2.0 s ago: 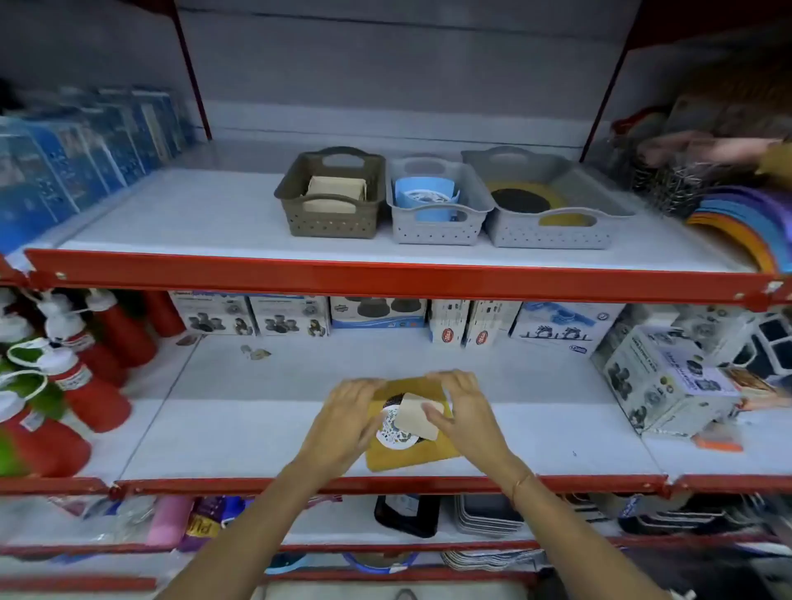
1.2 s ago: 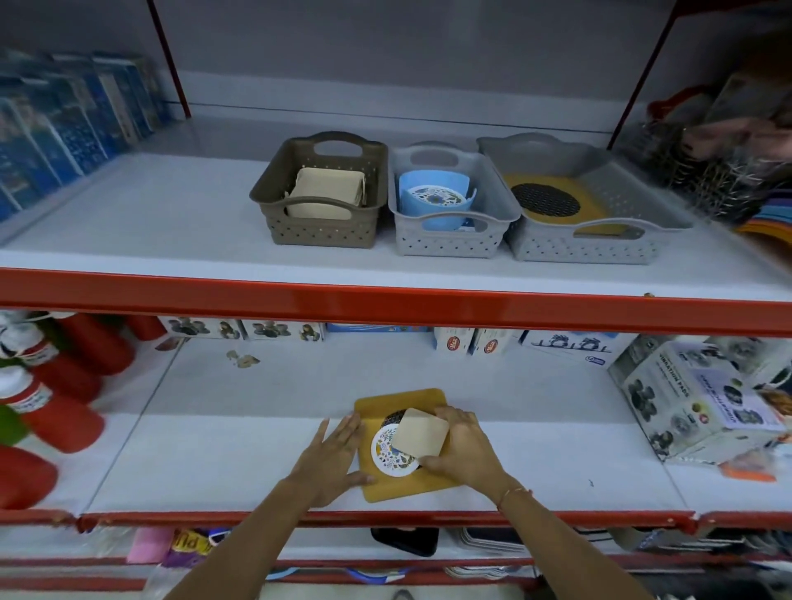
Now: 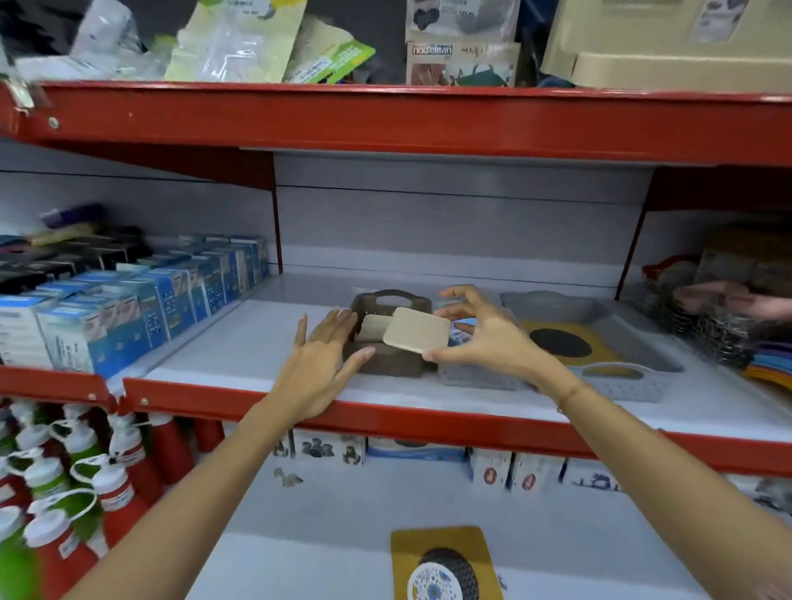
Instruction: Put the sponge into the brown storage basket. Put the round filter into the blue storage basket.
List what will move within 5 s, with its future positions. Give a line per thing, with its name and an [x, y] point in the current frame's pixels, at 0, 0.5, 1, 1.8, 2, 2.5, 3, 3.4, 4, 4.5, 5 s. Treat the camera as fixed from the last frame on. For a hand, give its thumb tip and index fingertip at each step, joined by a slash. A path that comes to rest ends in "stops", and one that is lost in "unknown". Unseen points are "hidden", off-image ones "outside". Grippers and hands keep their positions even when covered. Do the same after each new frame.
beige square sponge: [416, 332] [383, 325] stops
round white patterned filter: [434, 585] [434, 585] [434, 585] [435, 588] [434, 594] [436, 583] [459, 518] [489, 388] [465, 333] stops
left hand: [369, 347]/[355, 311] [372, 339]/[356, 308] [368, 326]/[359, 298] [419, 571]/[409, 530] outside/[397, 552] outside/[400, 551] [422, 533]/[422, 485] [437, 404]/[436, 367] [460, 353]/[446, 337] [453, 344]/[453, 331] [429, 509]/[437, 505]
right hand: [427, 357]/[439, 297] [393, 335]/[386, 321] [393, 310]/[385, 299] [435, 552]/[437, 530] outside/[439, 549] outside/[444, 541] [451, 568]/[470, 482] [480, 423]/[506, 354] [461, 335]/[473, 336] [486, 314]/[481, 315] [483, 518]/[478, 516]

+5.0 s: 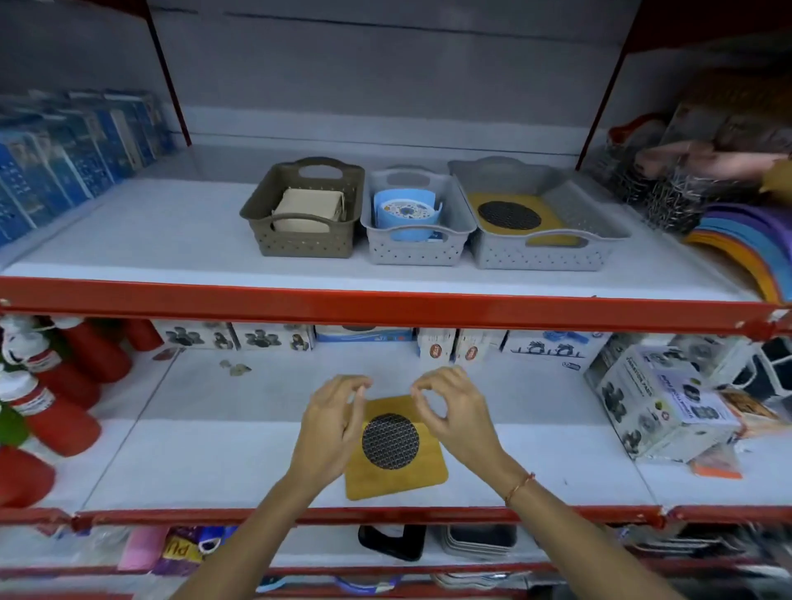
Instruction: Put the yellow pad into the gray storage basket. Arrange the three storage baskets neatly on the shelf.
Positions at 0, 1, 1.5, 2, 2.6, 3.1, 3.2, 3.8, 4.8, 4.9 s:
yellow pad with black mesh center: [392, 443] [391, 428] [392, 452] [485, 320] [543, 200] [526, 211] [525, 211] [510, 213] stops
left hand: [362, 389]/[373, 384] [360, 464]/[329, 418] [351, 526]/[302, 434] [448, 437]/[409, 299] [535, 195]/[502, 209] [492, 209]/[485, 214] [493, 204]/[488, 206] [454, 131]/[446, 145] [420, 85]/[390, 130] [396, 64]/[371, 107]
right hand: [417, 391]/[414, 390] [429, 444]/[436, 415] [444, 499]/[464, 436] [541, 443]/[560, 313] [606, 207]/[591, 197] [564, 235]/[552, 225] [561, 235]/[548, 224] [527, 151]/[511, 151] [439, 136]/[440, 149] [428, 109]/[429, 128]

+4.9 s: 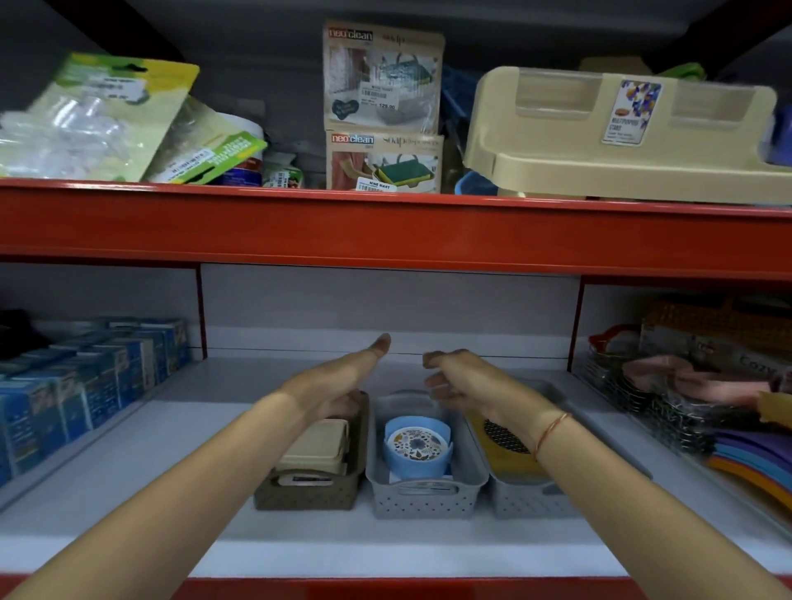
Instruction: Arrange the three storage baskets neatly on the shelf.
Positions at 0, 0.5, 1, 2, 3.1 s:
brown storage basket: [314, 461] [305, 458] [303, 459] [292, 487] [287, 499]
small blue-gray storage basket: [423, 460] [423, 460] [423, 460] [411, 492] [426, 511]
left hand: [395, 332]/[372, 351] [311, 362]/[314, 401] [304, 358]/[290, 402] [320, 533]/[347, 521] [358, 539]/[365, 505]
right hand: [424, 358]/[425, 367] [325, 390]/[327, 406] [317, 386]/[328, 403] [388, 534]/[376, 521] [528, 512]/[520, 511]

